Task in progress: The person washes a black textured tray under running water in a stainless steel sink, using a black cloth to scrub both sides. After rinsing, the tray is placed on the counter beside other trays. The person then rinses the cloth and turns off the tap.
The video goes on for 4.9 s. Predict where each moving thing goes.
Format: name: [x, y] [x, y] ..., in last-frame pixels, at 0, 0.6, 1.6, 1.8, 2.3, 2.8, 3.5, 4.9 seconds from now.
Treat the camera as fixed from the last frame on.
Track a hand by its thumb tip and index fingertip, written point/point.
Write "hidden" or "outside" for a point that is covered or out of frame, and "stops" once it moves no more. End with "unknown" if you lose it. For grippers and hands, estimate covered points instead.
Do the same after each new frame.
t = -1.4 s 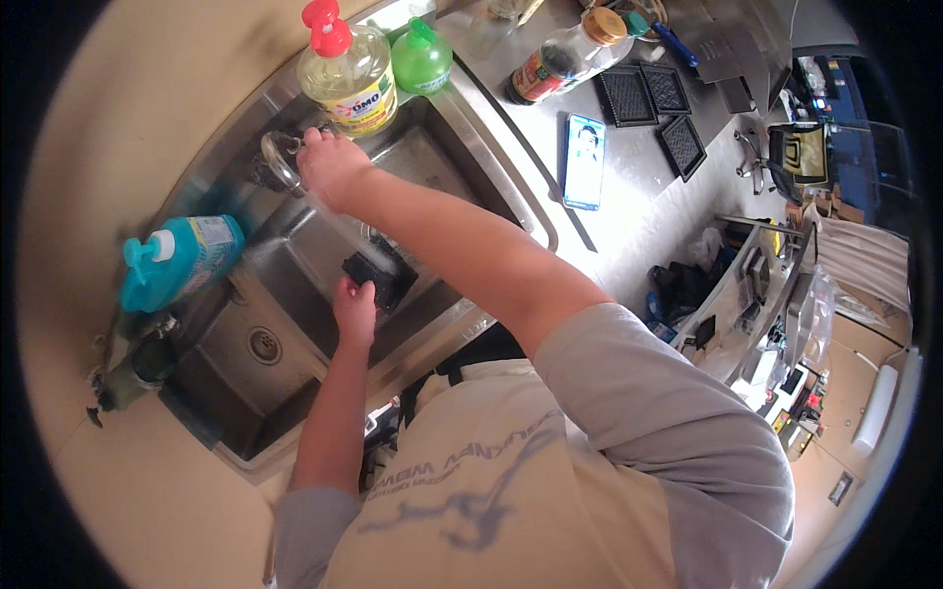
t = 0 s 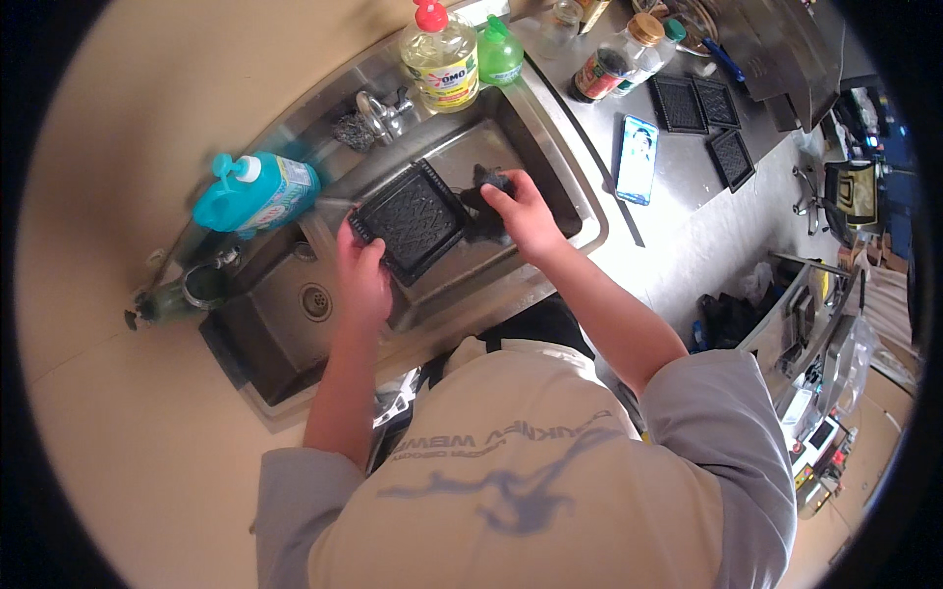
black textured square tray: [411, 221] [425, 226] [381, 195] [370, 191] [372, 191] [351, 170] [352, 170] [380, 181]
left hand: [376, 241]/[362, 208] [374, 242]/[386, 205] [350, 228]/[345, 193] [341, 225]/[331, 190] [349, 232]/[330, 200] [327, 218]/[307, 179] [325, 219]/[310, 179] [372, 244]/[342, 191]
right hand: [483, 186]/[489, 184] [464, 201]/[465, 181] [496, 160]/[492, 165] [496, 164]/[491, 170] [500, 170]/[495, 175] [505, 172]/[504, 178] [500, 169]/[492, 176] [503, 172]/[496, 177]

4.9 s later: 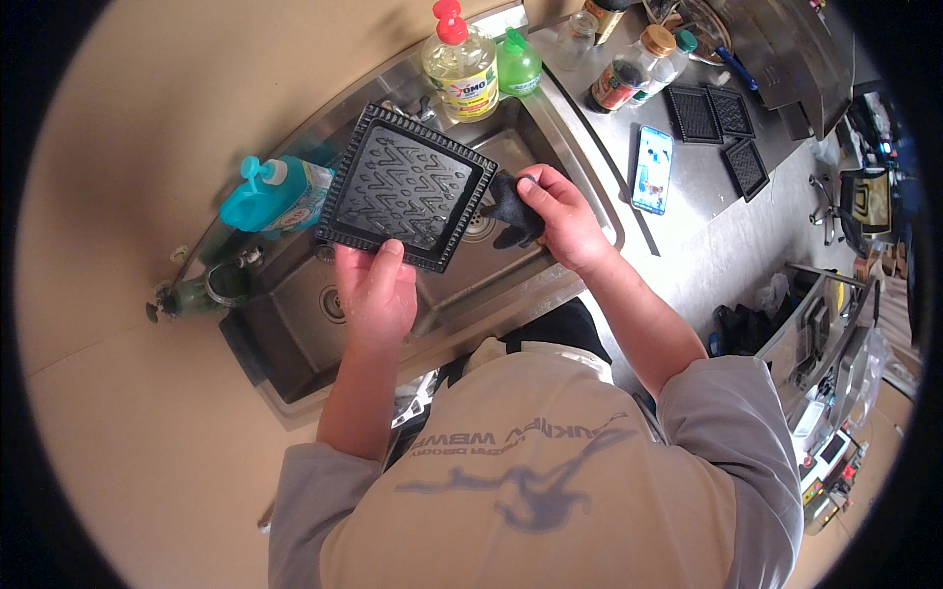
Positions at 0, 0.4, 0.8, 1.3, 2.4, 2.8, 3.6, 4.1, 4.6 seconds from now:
black textured square tray: [405, 187] [408, 185] [407, 185] [405, 191] [426, 215] [467, 191] [427, 236] [430, 234] [418, 245]
black cloth: [513, 209] [516, 210] [516, 210] [514, 198] [448, 161] [415, 208] [464, 241] [434, 220] [449, 211]
left hand: [396, 247]/[368, 196] [398, 243]/[369, 194] [396, 242]/[369, 196] [397, 238]/[374, 200] [438, 245]/[427, 213] [403, 227]/[436, 207] [404, 245]/[398, 231] [414, 231]/[420, 222] [401, 243]/[396, 232]
right hand: [522, 180]/[515, 185] [526, 181]/[518, 184] [528, 180]/[519, 184] [524, 175]/[519, 173] [453, 191]/[447, 168] [440, 239]/[419, 219] [481, 267]/[472, 261] [444, 235]/[434, 221] [446, 218]/[447, 212]

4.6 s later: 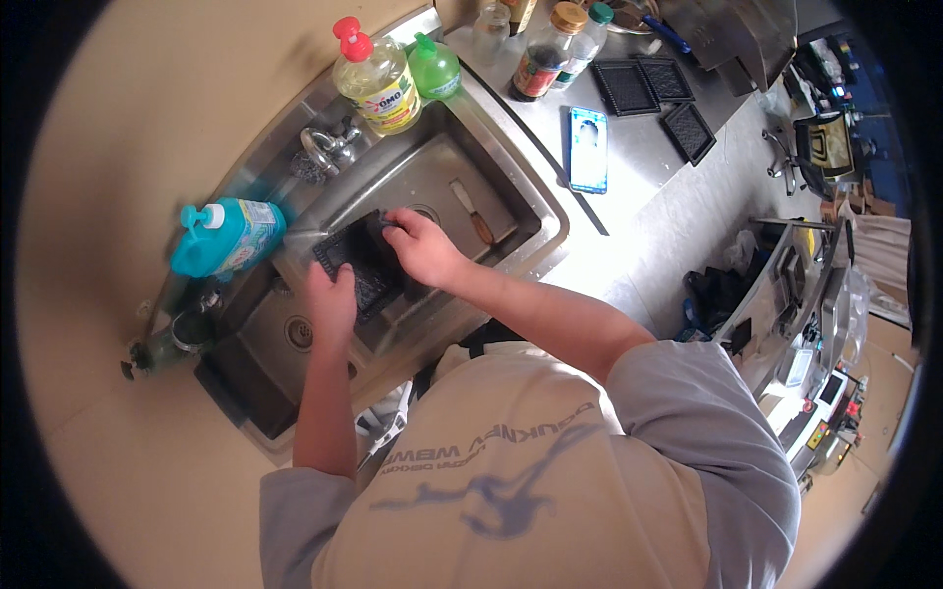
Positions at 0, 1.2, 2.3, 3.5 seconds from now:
black textured square tray: [361, 265] [379, 292] [361, 276] [366, 271]
black cloth: [383, 227] [343, 249] [365, 220] [370, 233]
left hand: [344, 265]/[339, 255] [354, 272]/[352, 255] [337, 274]/[332, 262] [340, 285]/[336, 266]
right hand: [380, 234]/[382, 228] [362, 262]/[347, 251] [380, 239]/[373, 230] [377, 247]/[377, 232]

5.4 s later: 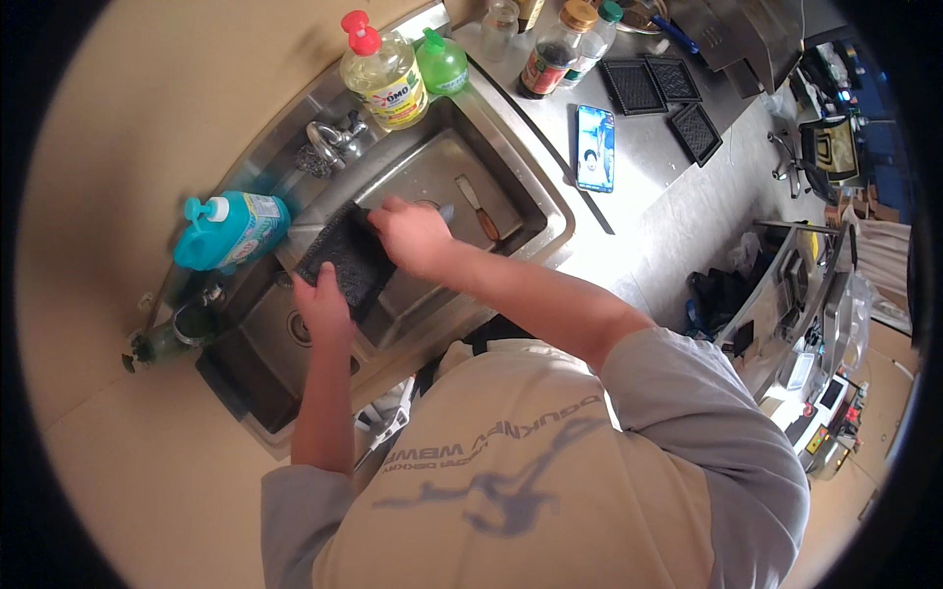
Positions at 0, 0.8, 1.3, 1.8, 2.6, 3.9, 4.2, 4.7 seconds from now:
black textured square tray: [348, 261] [381, 281] [385, 286] [375, 267] [346, 260] [378, 254] [389, 291] [342, 249]
black cloth: [368, 222] [349, 240] [342, 244] [382, 221] [378, 239] [386, 211] [347, 249] [393, 250]
left hand: [327, 263]/[320, 252] [365, 266]/[358, 244] [367, 262]/[361, 240] [355, 265]/[349, 247] [334, 269]/[322, 256] [355, 260]/[349, 246] [367, 260]/[361, 244] [327, 263]/[312, 253]
right hand: [385, 236]/[379, 227] [367, 253]/[358, 242] [367, 255]/[352, 243] [392, 236]/[384, 226] [389, 248]/[385, 241] [401, 225]/[391, 214] [367, 258]/[354, 249] [397, 257]/[393, 249]

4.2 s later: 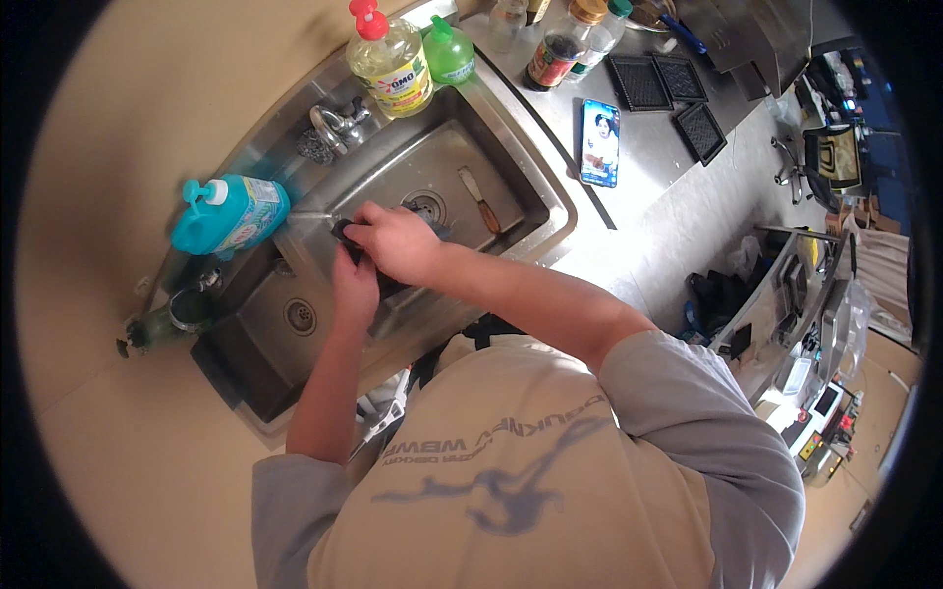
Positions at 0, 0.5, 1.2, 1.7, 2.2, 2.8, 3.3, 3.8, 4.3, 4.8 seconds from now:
black textured square tray: [387, 280] [341, 236] [381, 237] [387, 231] [392, 224] [398, 228] [400, 233] [426, 226] [412, 181] [369, 227]
black cloth: [346, 234] [388, 232] [437, 183] stops
left hand: [366, 247]/[361, 232] [326, 250]/[311, 239] [361, 240]/[355, 230] [367, 238]/[361, 227] [374, 231]/[369, 219] [385, 227]/[378, 216] [384, 226]/[379, 217] [383, 222]/[400, 219] [378, 198]/[386, 190] [346, 233]/[331, 216]
right hand: [367, 245]/[353, 236] [397, 245]/[393, 237] [367, 167]/[360, 157] [354, 146]/[354, 135] [357, 143]/[358, 136] [362, 168]/[368, 181] [383, 199]/[382, 196] [447, 203]/[452, 189] [446, 164]/[446, 149] [391, 203]/[388, 209]

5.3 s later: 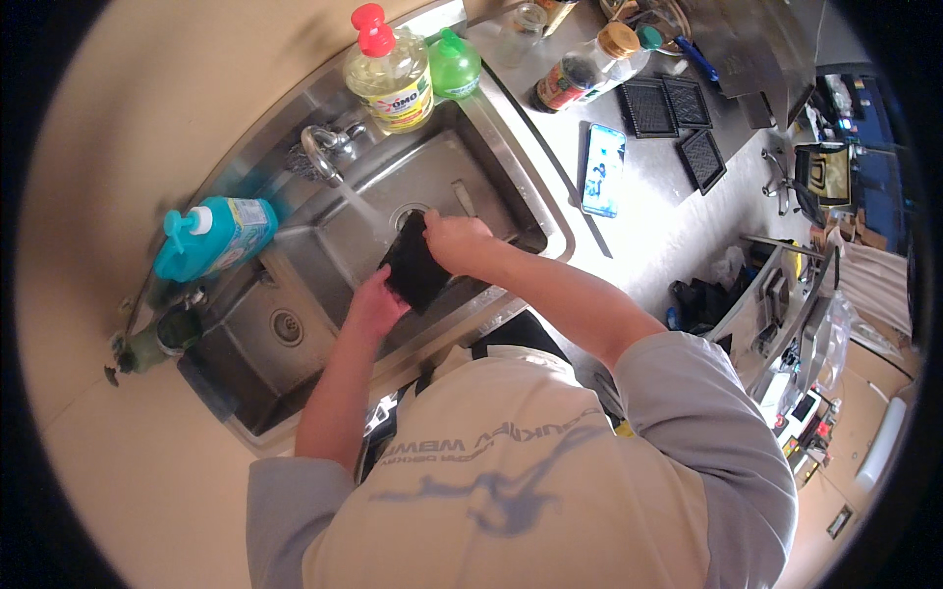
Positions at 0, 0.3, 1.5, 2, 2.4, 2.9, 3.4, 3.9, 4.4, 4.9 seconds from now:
black textured square tray: [415, 262] [407, 222] [416, 215] [373, 239] [419, 243] [424, 244] [321, 252] [271, 274] [287, 286] [293, 285]
left hand: [390, 270]/[401, 261] [377, 221]/[380, 205] [364, 228]/[375, 223] [338, 248]/[345, 240] [377, 272]/[373, 251] [373, 291]/[367, 267] [280, 322]/[258, 283] [232, 348]/[203, 302] [250, 370]/[217, 315] [247, 372]/[220, 311]
right hand: [427, 239]/[439, 229] [423, 208]/[436, 208] [368, 248]/[368, 205] [420, 198]/[416, 210] [440, 224]/[435, 210] [459, 243]/[457, 212] [388, 243]/[372, 207] [360, 239]/[347, 218] [392, 245]/[378, 228] [397, 237]/[380, 221]

